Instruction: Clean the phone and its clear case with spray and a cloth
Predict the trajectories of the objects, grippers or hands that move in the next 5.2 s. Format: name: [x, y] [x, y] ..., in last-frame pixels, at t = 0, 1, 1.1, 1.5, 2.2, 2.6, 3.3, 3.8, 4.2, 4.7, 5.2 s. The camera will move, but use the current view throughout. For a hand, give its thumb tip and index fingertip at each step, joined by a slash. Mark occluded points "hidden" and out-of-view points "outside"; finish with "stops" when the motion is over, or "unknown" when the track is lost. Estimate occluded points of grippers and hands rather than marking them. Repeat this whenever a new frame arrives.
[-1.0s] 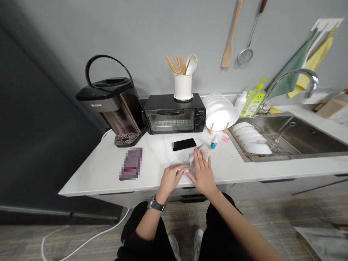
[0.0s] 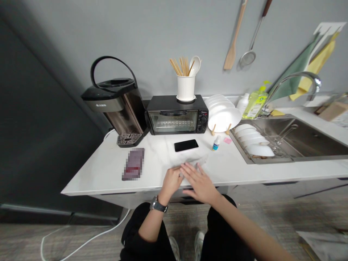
clear phone case: [191, 166] [190, 166] [192, 165] [192, 164] [193, 167] [192, 167] [191, 165] [191, 165] [192, 164] [191, 165] [206, 182]
small gray cleaning cloth: [184, 173] [190, 168] [201, 158] [200, 159] [201, 163] [198, 163] [198, 157] [195, 159] [201, 153] [201, 159] [211, 173]
left hand: [186, 170]/[188, 174] [186, 171]/[189, 173] [187, 171]/[190, 173] [187, 171]/[190, 173] [187, 172]/[191, 173] [185, 171]/[189, 173] [185, 171]/[188, 174] [184, 171]/[187, 175] [186, 170]/[188, 175] [187, 170]/[185, 171] [202, 188]/[206, 176]
right hand: [184, 187]/[184, 165] [189, 181]/[188, 161] [191, 179]/[193, 158] [190, 178]/[190, 160] [187, 180]/[190, 161] [184, 178]/[190, 159] [184, 176]/[189, 158] [181, 177]/[186, 158] [183, 173]/[188, 156] [193, 170]/[187, 161] [221, 166]/[212, 160]

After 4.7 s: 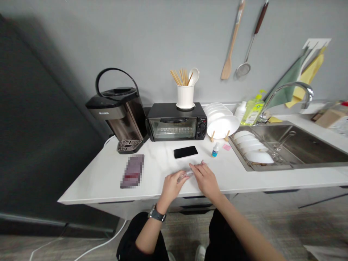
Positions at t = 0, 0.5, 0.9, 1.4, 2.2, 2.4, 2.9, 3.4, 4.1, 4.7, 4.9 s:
clear phone case: [190, 172] [205, 189] [194, 231] [191, 200] [189, 173] [189, 173] [192, 176] [195, 172] [192, 174] stops
small gray cleaning cloth: [200, 165] [210, 180] [206, 223] [201, 182] [196, 166] [195, 162] [199, 165] [202, 163] [182, 172] [200, 164] [184, 170]
left hand: [186, 176]/[184, 178] [202, 195]/[205, 183] [188, 231]/[191, 223] [189, 192]/[190, 187] [187, 168]/[188, 166] [188, 169]/[189, 165] [192, 171]/[193, 165] [193, 173]/[193, 173] [189, 178]/[189, 184] stops
right hand: [192, 177]/[186, 168] [219, 172]/[211, 167] [209, 211]/[200, 201] [204, 179]/[198, 173] [199, 159]/[197, 165] [196, 160]/[195, 156] [202, 160]/[198, 161] [206, 160]/[199, 162] [182, 186]/[183, 167] [183, 184]/[186, 164] [179, 189]/[181, 167]

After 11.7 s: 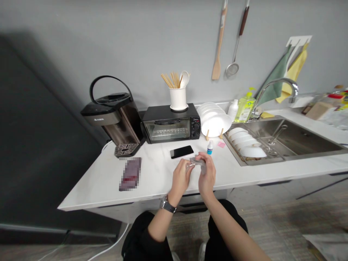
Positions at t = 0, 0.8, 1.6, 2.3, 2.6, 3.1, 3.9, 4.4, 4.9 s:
clear phone case: [194, 164] [184, 173] [186, 173] [198, 179] [198, 175] [191, 169] [185, 175] stops
small gray cleaning cloth: [200, 164] [186, 162] [196, 168] [204, 161] [209, 155] [218, 155] [193, 172] [184, 180] [194, 175]
left hand: [192, 166]/[193, 167] [188, 166]/[183, 152] [189, 171]/[188, 172] [204, 176]/[202, 178] [200, 170]/[196, 173] [190, 174]/[190, 172] [187, 185]/[183, 165] [188, 185]/[183, 163] [190, 187]/[182, 162]
right hand: [207, 161]/[198, 155] [189, 161]/[186, 161] [196, 160]/[198, 167] [208, 158]/[203, 160] [208, 153]/[204, 162] [216, 157]/[211, 152] [183, 188]/[185, 175] [186, 189]/[185, 177] [190, 187]/[189, 175]

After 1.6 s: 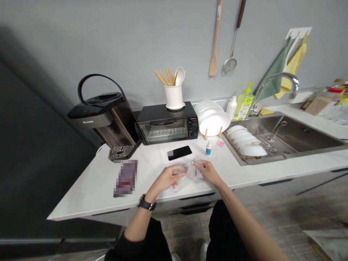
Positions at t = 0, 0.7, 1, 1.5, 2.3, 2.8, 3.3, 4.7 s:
clear phone case: [185, 176] [198, 182] [198, 178] [190, 172] [182, 178] [183, 181] [184, 181] [186, 178]
small gray cleaning cloth: [195, 170] [203, 162] [209, 157] [217, 157] [192, 175] [183, 183] [194, 177] [186, 180]
left hand: [187, 174]/[187, 174] [204, 180]/[201, 180] [199, 173]/[195, 176] [188, 176]/[189, 174] [186, 188]/[181, 167] [187, 188]/[181, 165] [189, 190]/[180, 165] [187, 186]/[177, 162]
right hand: [194, 162]/[197, 168] [207, 160]/[202, 161] [207, 155]/[203, 163] [215, 159]/[211, 153] [182, 192]/[184, 177] [184, 193]/[183, 180] [189, 190]/[188, 177] [186, 193]/[184, 177]

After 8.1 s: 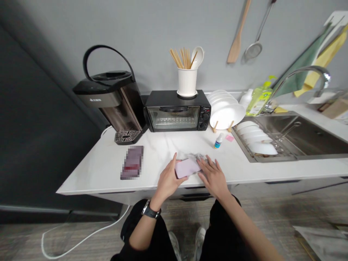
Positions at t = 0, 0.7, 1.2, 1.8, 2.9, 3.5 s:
small gray cleaning cloth: [201, 160] [205, 161] [182, 164] [203, 156] [181, 161] [202, 157]
right hand: [191, 174]/[190, 160] [192, 176]/[192, 162] [181, 186]/[182, 166] [192, 174]/[193, 159] [181, 183]/[182, 163] [191, 174]/[192, 159]

